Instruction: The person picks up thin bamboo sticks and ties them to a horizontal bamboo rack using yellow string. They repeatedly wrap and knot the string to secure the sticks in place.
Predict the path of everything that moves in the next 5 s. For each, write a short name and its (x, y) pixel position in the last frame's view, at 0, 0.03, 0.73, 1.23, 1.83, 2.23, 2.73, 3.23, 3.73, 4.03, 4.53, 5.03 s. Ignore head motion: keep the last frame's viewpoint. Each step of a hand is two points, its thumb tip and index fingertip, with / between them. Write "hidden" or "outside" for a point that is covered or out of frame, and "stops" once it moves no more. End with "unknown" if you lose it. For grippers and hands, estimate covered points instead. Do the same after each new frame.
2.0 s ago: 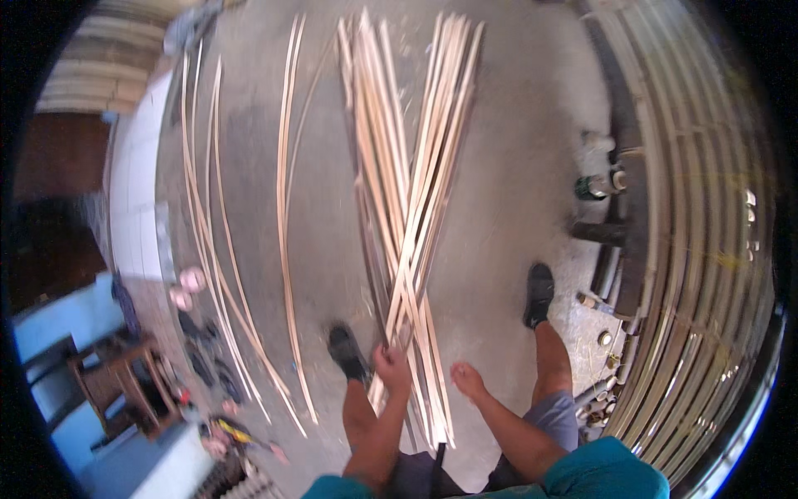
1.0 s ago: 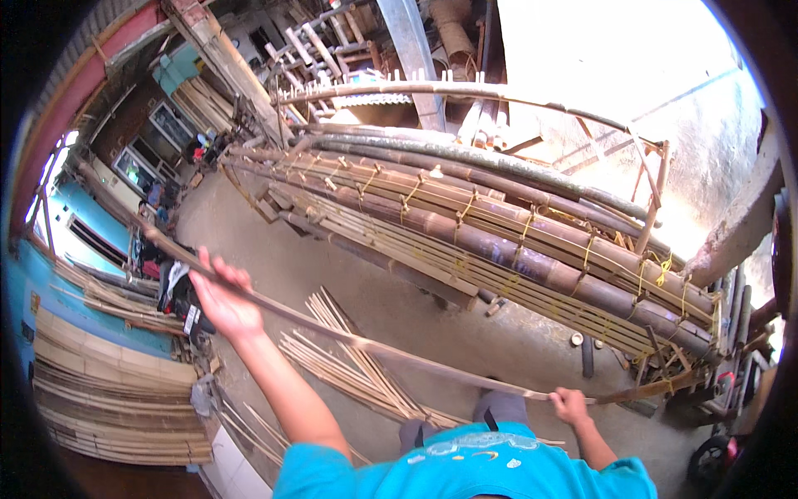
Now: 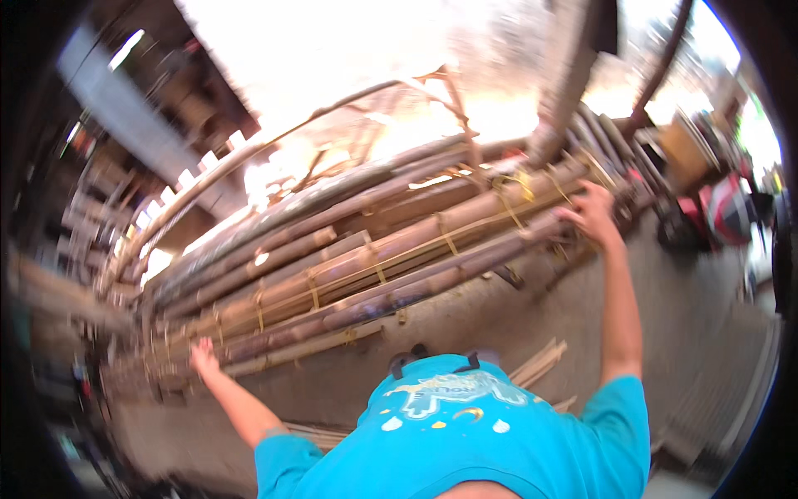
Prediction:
dark bamboo strip: (387, 287) (385, 282) (432, 239) (472, 213) (500, 213) (489, 215) (503, 207) (538, 203) stops
yellow string: (509, 207) (509, 207) (509, 207) (509, 207) (509, 207) (509, 207) (564, 194) (556, 182) (564, 191) (566, 184) stops
yellow string: hidden hidden hidden hidden (597, 170) (597, 170) (597, 170) (597, 170) (597, 170) (598, 177) (578, 151) (602, 179)
left hand: (190, 344)/(197, 341) (198, 334)/(200, 337) (428, 242)/(414, 253) (437, 226)/(429, 233) (514, 211)/(508, 209) (537, 201)/(532, 198) (549, 199)/(544, 195) (552, 192)/(547, 197) (525, 152)/(519, 156) (589, 177)/(583, 176) (591, 182)/(586, 182) (591, 166)/(589, 170)
right hand: (560, 215)/(575, 211) (554, 214)/(570, 211) (594, 159)/(592, 154) (582, 159)/(583, 156) (580, 192)/(577, 199) (571, 257)/(567, 260) (587, 203)/(580, 200) (551, 161)/(553, 186) (574, 232)/(575, 244) (604, 219)/(597, 217) (577, 145)/(574, 151) (611, 222)/(613, 233)

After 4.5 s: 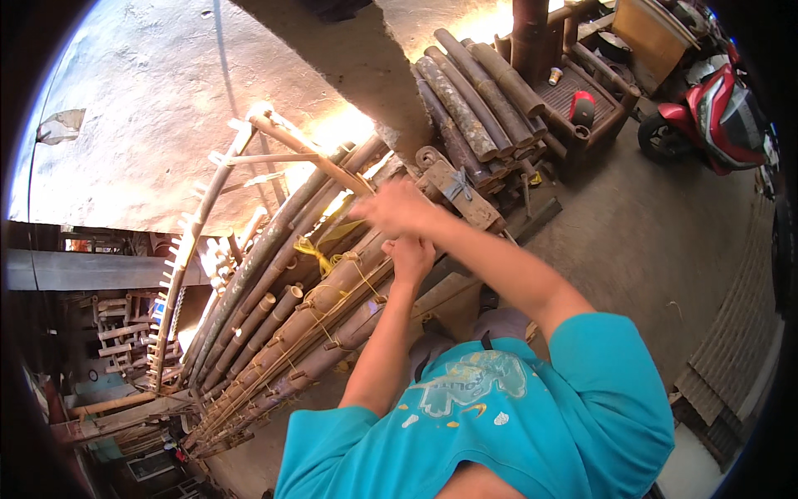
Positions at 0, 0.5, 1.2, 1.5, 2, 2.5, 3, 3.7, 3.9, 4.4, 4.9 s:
yellow string: (374, 218) (432, 233) (437, 216) (437, 216) (437, 216) (437, 216) (437, 216) hidden hidden hidden hidden
yellow string: (324, 326) (324, 326) (334, 311) (344, 309) (332, 308) (344, 322) (338, 310) (288, 356) stops
yellow string: hidden hidden hidden (289, 361) (289, 361) (289, 361) (283, 359) (276, 357) (255, 339) (288, 361) hidden
left hand: (428, 229)/(425, 227) (416, 212)/(420, 214) (301, 297)/(300, 293) (331, 323)/(330, 318) (326, 320)/(331, 315) (323, 317)/(327, 315) (296, 285)/(300, 283) (297, 347)/(297, 339) (292, 348)/(295, 344) (264, 304)/(270, 303) (272, 374)/(271, 365)
right hand: (365, 216)/(380, 209) (452, 297)/(469, 300) (382, 352)/(382, 346) (350, 331)/(346, 336) (299, 299)/(327, 306) (348, 376)/(364, 377) (352, 371)/(361, 368) (252, 344)/(264, 336) (251, 341)/(265, 343) (307, 397)/(319, 399) (294, 391)/(288, 396)

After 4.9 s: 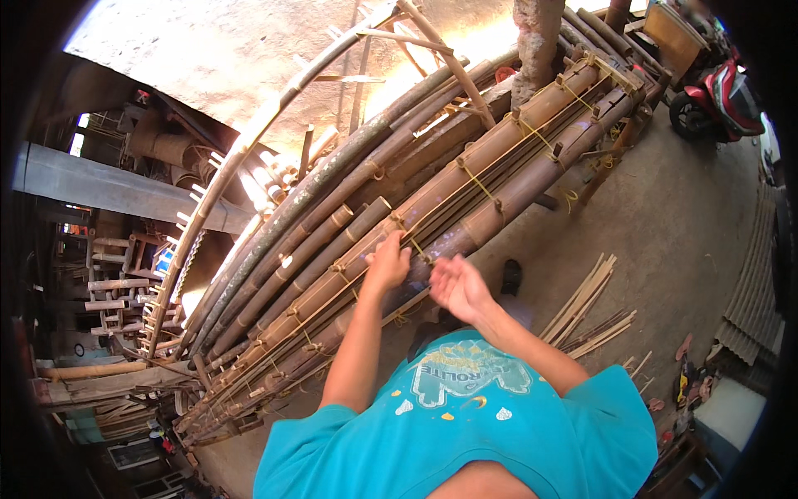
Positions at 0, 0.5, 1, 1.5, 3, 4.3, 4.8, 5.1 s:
yellow string: (415, 245) (363, 220) (409, 242) (406, 240) hidden hidden hidden hidden
left hand: (405, 246)/(399, 238) (403, 235)/(407, 234) (378, 180)/(384, 184) (358, 290)/(353, 281) (294, 323)/(294, 316) (295, 270)/(294, 267) (285, 349)/(283, 342) (285, 345)/(282, 340)
right hand: (457, 257)/(441, 269) (365, 217)/(375, 230) (427, 305)/(442, 307) (385, 293)/(377, 299) (347, 364)/(344, 355) (324, 376)/(332, 375) (291, 367)/(286, 365) (295, 355)/(289, 357)

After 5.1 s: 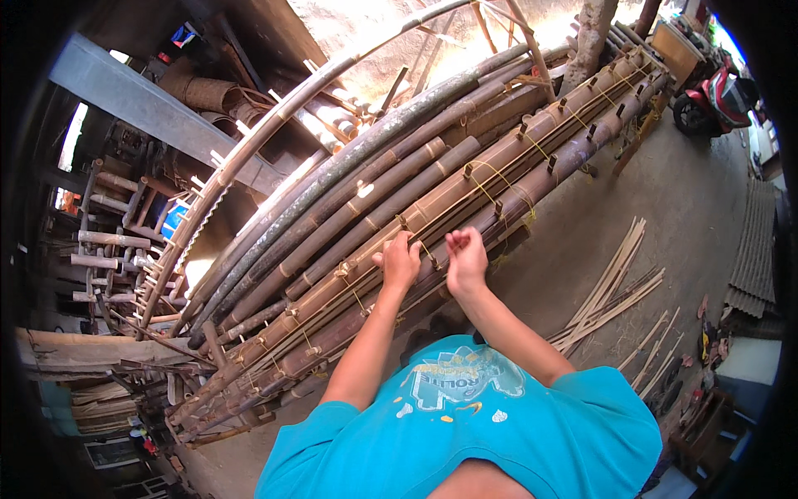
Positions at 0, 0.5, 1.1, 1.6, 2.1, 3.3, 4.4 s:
yellow string: (424, 248) (376, 223) (422, 248) (368, 291) (368, 291) (368, 291) hidden
yellow string: (357, 296) (357, 296) (357, 296) (357, 296) (356, 329) (370, 288) (364, 285)
left hand: (418, 243)/(411, 238) (410, 242)/(411, 240) (387, 196)/(388, 196) (263, 341)/(258, 339) (314, 320)/(306, 305) (324, 237)/(333, 241) (304, 324)/(309, 318)
right hand: (459, 235)/(448, 239) (381, 226)/(391, 241) (430, 304)/(445, 308) (414, 307)/(420, 303) (379, 342)/(379, 344) (364, 352)/(381, 353) (267, 309)/(281, 315)

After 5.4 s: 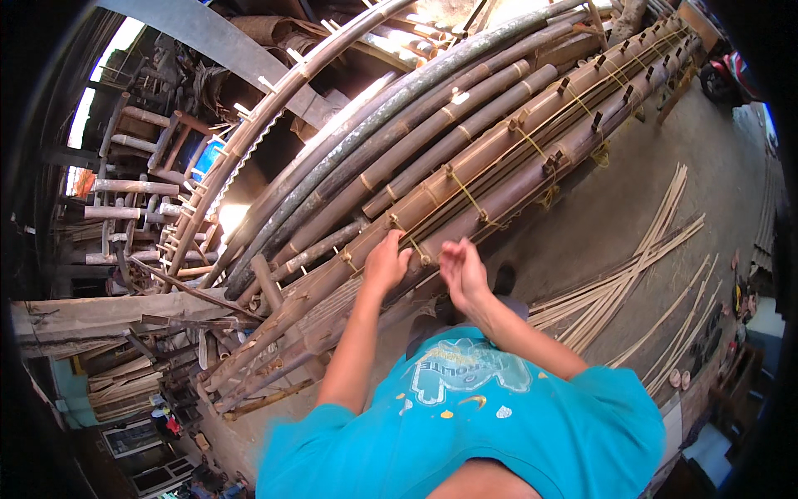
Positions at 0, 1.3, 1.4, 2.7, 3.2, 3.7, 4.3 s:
yellow string: (413, 243) (359, 283) (357, 284) (417, 240) hidden hidden hidden
yellow string: hidden hidden hidden (370, 277) (361, 281) (516, 142) (630, 71)
left hand: (407, 246)/(398, 237) (340, 250)/(337, 247) (347, 261)/(344, 255) (330, 208)/(332, 206) (192, 220)/(195, 218) (340, 132)/(340, 126) (648, 184)/(642, 180)
right hand: (455, 239)/(446, 249) (386, 329)/(387, 330) (382, 323)/(382, 326) (378, 339)/(399, 343) (494, 287)/(485, 294) (629, 122)/(635, 120) (641, 65)/(635, 57)

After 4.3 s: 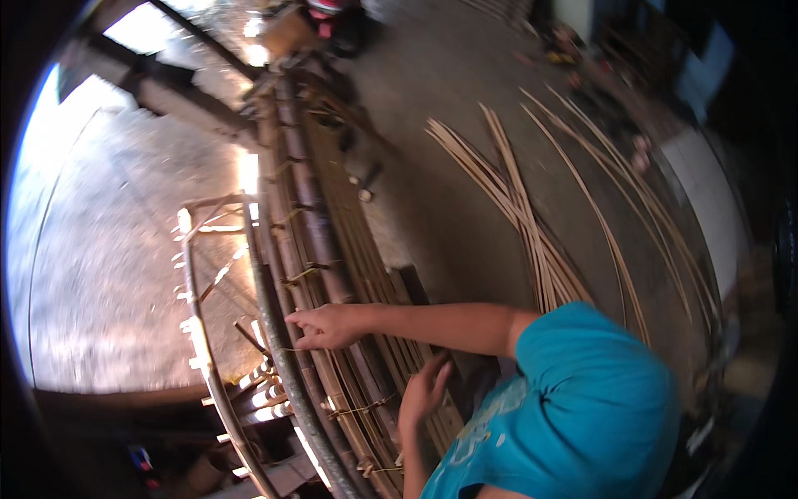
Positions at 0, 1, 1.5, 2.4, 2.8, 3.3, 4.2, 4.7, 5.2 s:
pale bamboo strip: hidden (533, 221) (494, 130) (326, 329) (314, 289) (286, 208) (274, 146) (271, 136) (271, 136)
left hand: (447, 372)/(443, 359) (548, 330)/(534, 316) (533, 290)/(522, 291) (369, 474)/(377, 485) (325, 406)/(332, 420) (279, 139)/(270, 144) (280, 121)/(279, 124) (279, 119)/(279, 123) (257, 117)/(265, 119)
right hand: (309, 340)/(299, 313) (544, 269)/(549, 266) (522, 173)/(521, 175) (350, 355)/(354, 358) (409, 217)/(413, 224) (398, 113)/(401, 118) (305, 104)/(309, 108) (249, 128)/(258, 129) (303, 105)/(316, 104)

